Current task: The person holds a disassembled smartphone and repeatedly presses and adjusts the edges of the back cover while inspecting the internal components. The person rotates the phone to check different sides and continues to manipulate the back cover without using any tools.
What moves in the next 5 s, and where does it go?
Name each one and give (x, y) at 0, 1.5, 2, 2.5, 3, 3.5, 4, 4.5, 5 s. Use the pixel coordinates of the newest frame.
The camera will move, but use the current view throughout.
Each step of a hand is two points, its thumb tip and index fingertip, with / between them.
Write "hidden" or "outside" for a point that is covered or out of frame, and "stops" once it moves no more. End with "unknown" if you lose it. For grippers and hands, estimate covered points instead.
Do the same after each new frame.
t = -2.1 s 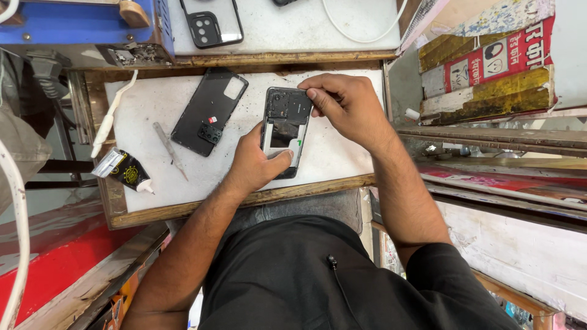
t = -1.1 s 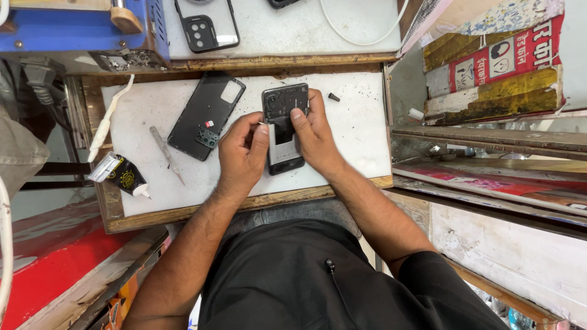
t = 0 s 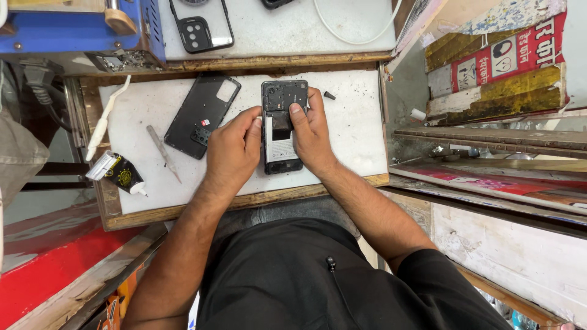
left hand: (258, 118)/(260, 109) (252, 119)/(249, 116) (252, 119)/(250, 116) (251, 123)/(248, 119) (251, 119)/(247, 119) (255, 120)/(252, 118) stops
right hand: (292, 103)/(290, 91) (281, 112)/(282, 99) (283, 113)/(285, 101) (280, 112)/(282, 101) (280, 113)/(283, 101) (282, 111)/(285, 100) (282, 114)/(284, 102) stops

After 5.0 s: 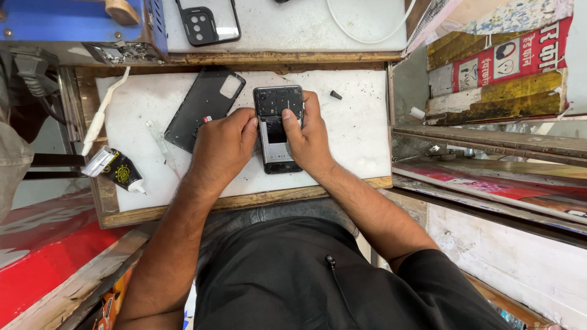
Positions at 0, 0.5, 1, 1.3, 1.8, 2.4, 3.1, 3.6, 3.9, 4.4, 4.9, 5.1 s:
disassembled black smartphone: (280, 128) (274, 125) (273, 126) (271, 127) (270, 127) (267, 107) (247, 100) (251, 104) stops
left hand: (258, 120)/(256, 114) (249, 117)/(250, 111) (251, 115)/(249, 113) (247, 116)/(243, 120) (255, 123)/(249, 126) (245, 125)/(238, 119) (260, 108)/(245, 81) (268, 111)/(250, 84) stops
right hand: (287, 111)/(289, 98) (281, 108)/(284, 96) (280, 110)/(285, 97) (279, 112)/(282, 98) (276, 113)/(282, 98) (294, 106)/(295, 88) (283, 121)/(267, 111) (284, 119)/(273, 115) (286, 123)/(271, 114) stops

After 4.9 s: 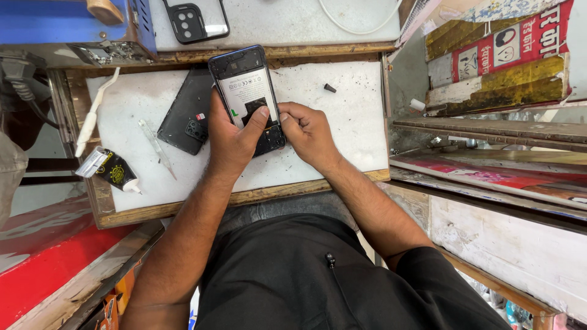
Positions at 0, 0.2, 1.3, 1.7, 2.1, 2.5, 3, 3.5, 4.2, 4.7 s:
disassembled black smartphone: (248, 102) (246, 101) (228, 92) (246, 103) (260, 116) (265, 125) (272, 121) (284, 116) (255, 93) (251, 111)
left hand: (264, 107)/(246, 83) (263, 106)/(244, 80) (247, 98)/(218, 72) (261, 115)/(244, 82) (272, 127)/(257, 94) (280, 135)/(266, 99) (281, 133)/(270, 109) (251, 114)/(273, 96) (234, 101)/(213, 76) (256, 108)/(244, 86)
right hand: (284, 117)/(270, 110) (284, 120)/(270, 107) (292, 135)/(289, 133) (314, 124)/(310, 103) (290, 111)/(289, 58) (298, 118)/(294, 65) (290, 90)/(280, 91) (300, 76)/(283, 78) (287, 103)/(282, 80) (279, 107)/(275, 121)

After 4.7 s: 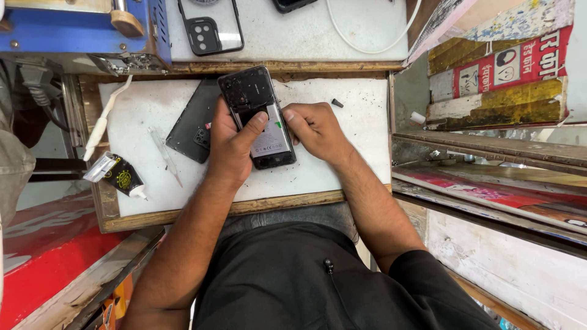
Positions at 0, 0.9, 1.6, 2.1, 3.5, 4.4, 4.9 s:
left hand: (263, 115)/(251, 93) (263, 114)/(246, 91) (264, 108)/(247, 81) (267, 113)/(251, 84) (259, 115)/(244, 89) stops
right hand: (285, 114)/(280, 129) (282, 122)/(272, 103) (277, 109)/(266, 95) (279, 114)/(270, 102) (278, 126)/(266, 112) (276, 114)/(269, 113) (279, 117)/(269, 98)

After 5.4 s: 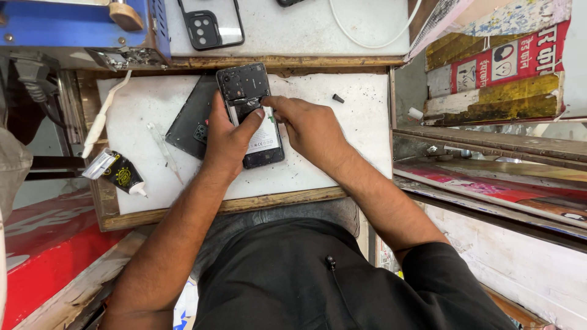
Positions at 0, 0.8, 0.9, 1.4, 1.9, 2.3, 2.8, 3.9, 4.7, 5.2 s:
right hand: (286, 118)/(266, 98) (277, 111)/(270, 73) (278, 110)/(269, 72) (278, 111)/(272, 82) (277, 109)/(274, 85) (278, 114)/(274, 89) (279, 115)/(275, 90) (279, 105)/(277, 93) (277, 114)/(285, 112) (321, 93)/(320, 93)

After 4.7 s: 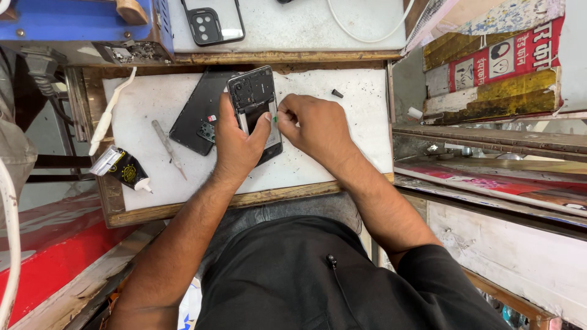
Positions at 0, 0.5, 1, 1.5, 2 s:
left hand: (267, 115)/(250, 96) (267, 114)/(252, 96) (269, 123)/(258, 90) (275, 126)/(263, 101) (276, 128)/(265, 103)
right hand: (278, 115)/(286, 113) (321, 93)/(319, 93) (296, 112)/(275, 94) (291, 117)/(268, 103) (291, 119)/(269, 104)

